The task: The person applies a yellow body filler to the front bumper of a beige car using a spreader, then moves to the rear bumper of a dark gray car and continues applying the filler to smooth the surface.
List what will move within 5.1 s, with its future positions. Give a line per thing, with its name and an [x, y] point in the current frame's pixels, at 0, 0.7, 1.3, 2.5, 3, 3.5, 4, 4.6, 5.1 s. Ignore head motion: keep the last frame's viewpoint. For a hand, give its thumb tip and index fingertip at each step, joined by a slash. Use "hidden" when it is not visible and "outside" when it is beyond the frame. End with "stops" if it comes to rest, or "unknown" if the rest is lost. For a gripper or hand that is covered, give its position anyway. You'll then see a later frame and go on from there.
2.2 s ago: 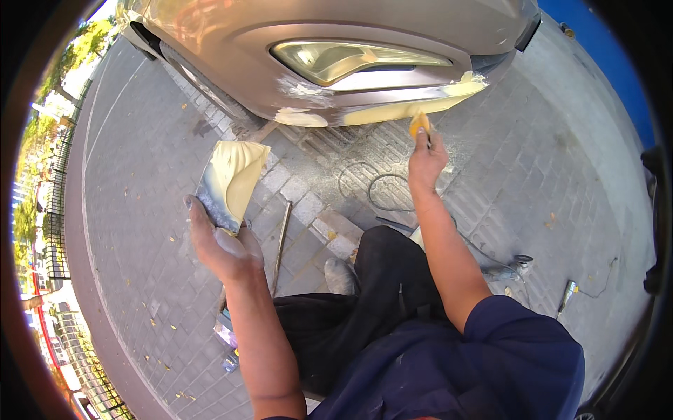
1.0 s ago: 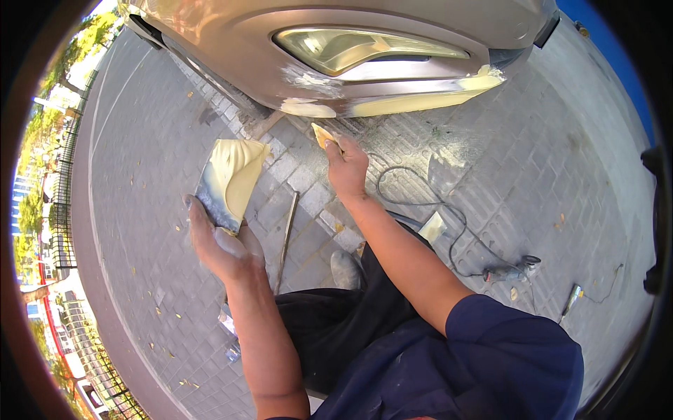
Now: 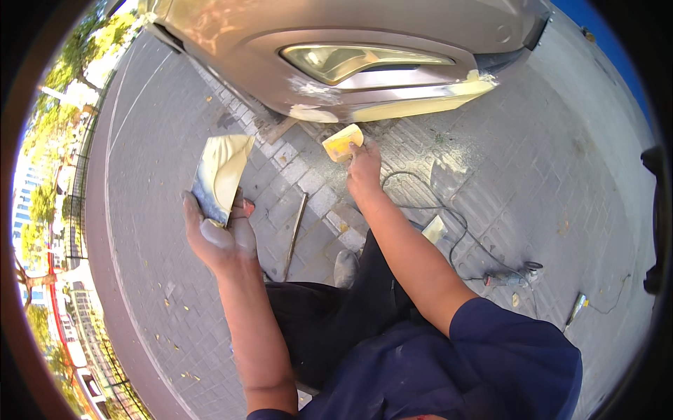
metal putty knife with yellow filler: [221, 176] [193, 181] [192, 185] [201, 182] [202, 183] [204, 182] [206, 181] [205, 181] [201, 184]
small yellow plastic spreader: [343, 143] [323, 138] [304, 112] [318, 104] [299, 118] [315, 104] [312, 101] [333, 132] [332, 116]
left hand: [183, 194]/[203, 175] [159, 207]/[171, 187] [161, 209]/[172, 189] [167, 202]/[180, 182] stops
right hand: [350, 144]/[356, 139] [328, 136]/[330, 131] [310, 125]/[301, 110] [319, 120]/[302, 103] [307, 132]/[291, 116] [313, 118]/[298, 104] [312, 118]/[294, 104] [340, 124]/[344, 111] [334, 113]/[343, 105]

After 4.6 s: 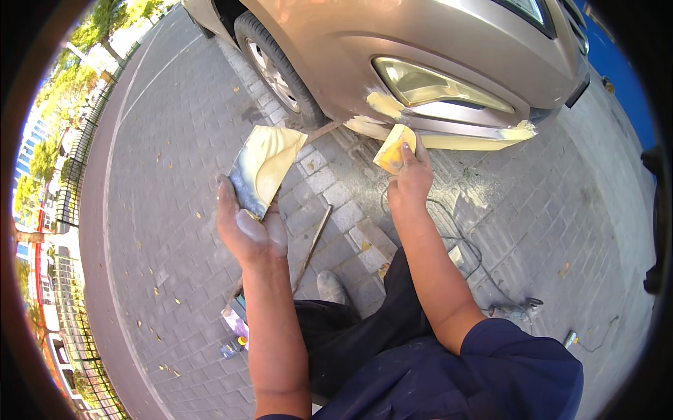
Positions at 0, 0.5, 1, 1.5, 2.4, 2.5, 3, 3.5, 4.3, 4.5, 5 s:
small yellow plastic spreader: [395, 149] [397, 133] [355, 101] [394, 130] [378, 115] [363, 105] [384, 131] [364, 107] [411, 118] [413, 116] [368, 157]
right hand: [406, 143]/[409, 131] [402, 130]/[409, 125] [359, 100]/[365, 93] [401, 127]/[408, 125] [384, 107]/[396, 110] [371, 95]/[386, 101] [391, 124]/[397, 124] [373, 96]/[384, 102] [408, 122]/[414, 116] [409, 119]/[415, 112] [377, 144]/[376, 136]

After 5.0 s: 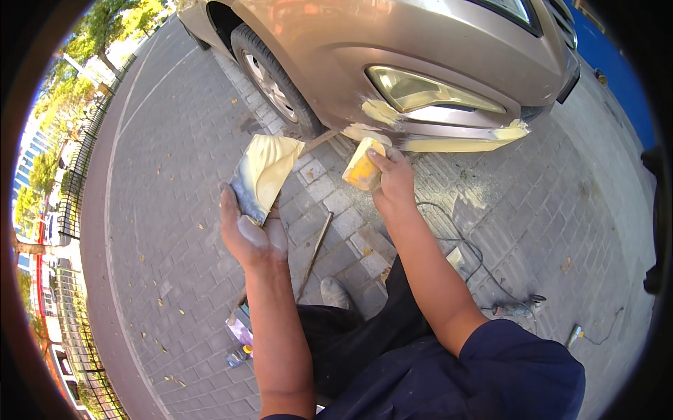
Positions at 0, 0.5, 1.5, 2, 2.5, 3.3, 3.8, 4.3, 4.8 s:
small yellow plastic spreader: [364, 164] [412, 137] [410, 131] [394, 144] [375, 125] [381, 132] [343, 116] [362, 127] [361, 132]
right hand: [372, 151]/[371, 143] [411, 144]/[414, 138] [417, 143]/[411, 128] [399, 141]/[408, 141] [374, 122]/[387, 124] [382, 127]/[392, 132] [350, 110]/[361, 114] [373, 117]/[378, 122] [373, 123]/[379, 128]

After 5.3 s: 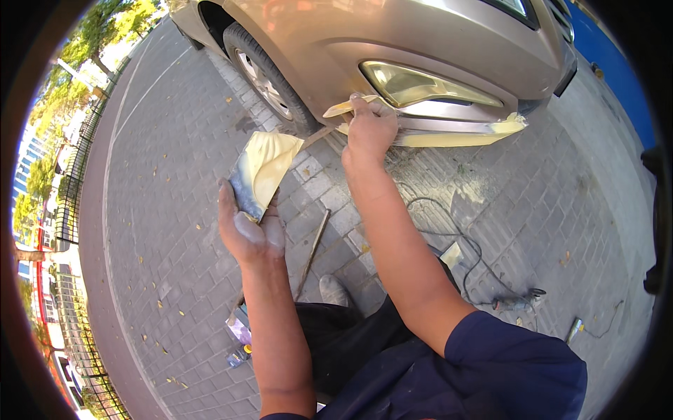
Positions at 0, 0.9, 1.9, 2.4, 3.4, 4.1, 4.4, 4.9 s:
metal putty knife with yellow filler: [262, 172] [257, 174] [259, 173] [262, 173] [266, 171] [297, 167] [322, 168] [287, 177]
small yellow plastic spreader: [348, 106] [337, 130] [370, 147] [440, 145] [397, 160] [419, 173] [363, 173] [461, 161]
left hand: [219, 186]/[234, 170] [215, 186]/[231, 170] [215, 186]/[233, 168] [215, 188]/[231, 169] [220, 182]/[238, 166] [253, 174]/[267, 161] [276, 174]/[289, 162] [241, 183]/[258, 170]
right hand: [355, 100]/[363, 106] [346, 125]/[356, 127] [377, 145]/[375, 141] [440, 148]/[435, 142] [406, 156]/[401, 153] [426, 185]/[423, 176] [376, 193]/[360, 169] [461, 164]/[458, 163]

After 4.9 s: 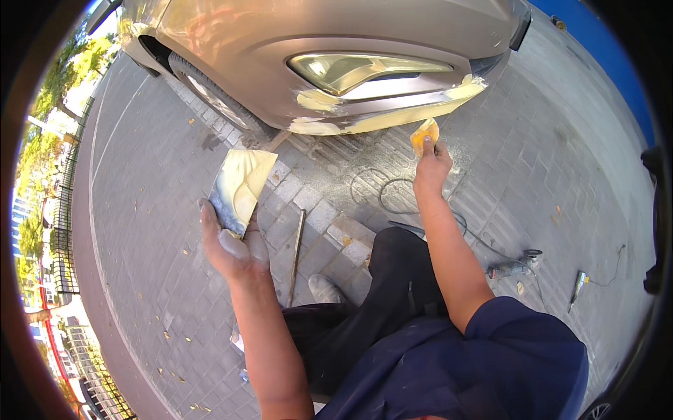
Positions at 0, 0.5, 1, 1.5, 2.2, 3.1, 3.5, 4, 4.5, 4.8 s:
metal putty knife with yellow filler: [241, 189] [233, 194] [226, 198] [230, 195] [227, 197] [225, 197] [227, 193] [230, 193] [224, 196] [223, 197]
small yellow plastic spreader: [425, 135] [452, 113] [403, 120] [335, 135] [472, 106] [376, 127] [366, 137] [474, 106] [445, 115] [406, 121]
left hand: [199, 205]/[213, 188] [192, 211]/[206, 193] [187, 216]/[203, 195] [189, 213]/[204, 190] [193, 211]/[212, 188] [188, 212]/[205, 190] [191, 208]/[209, 188] [193, 208]/[211, 187] [188, 212]/[205, 192] [185, 215]/[203, 195]
right hand: [425, 139]/[421, 138] [450, 115]/[450, 112] [391, 129]/[403, 120] [331, 148]/[336, 136] [469, 111]/[470, 106] [366, 137]/[378, 126] [370, 144]/[369, 136] [472, 108]/[472, 105] [437, 117]/[443, 110] [395, 129]/[407, 119]

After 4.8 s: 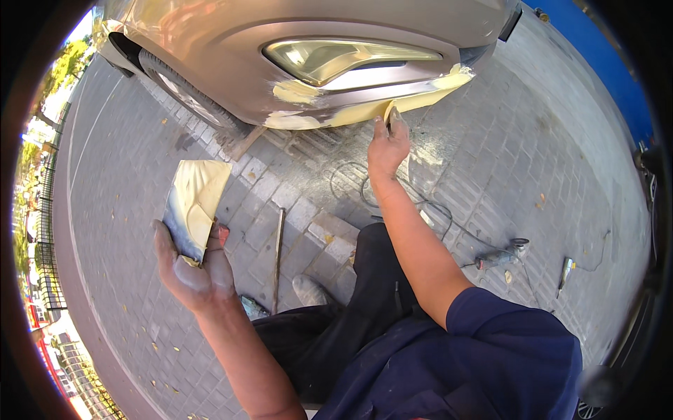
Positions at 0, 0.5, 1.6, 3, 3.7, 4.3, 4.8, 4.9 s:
metal putty knife with yellow filler: [195, 207] [198, 202] [207, 198] [206, 200] [207, 200] [200, 205] [203, 201] [206, 199]
small yellow plastic spreader: [389, 112] [311, 139] [358, 108] [327, 133] [418, 118] [289, 148] [305, 136] [278, 141]
left hand: [156, 230]/[173, 206] [160, 220]/[177, 196] [167, 214]/[186, 191] [163, 215]/[183, 196] [167, 217]/[185, 194] [158, 221]/[176, 201] stops
right hand: [378, 120]/[391, 110] [319, 146]/[320, 140] [362, 123]/[360, 105] [338, 138]/[339, 127] [420, 118]/[427, 115] [300, 147]/[307, 140] [307, 132]/[315, 128] [288, 139]/[295, 131]

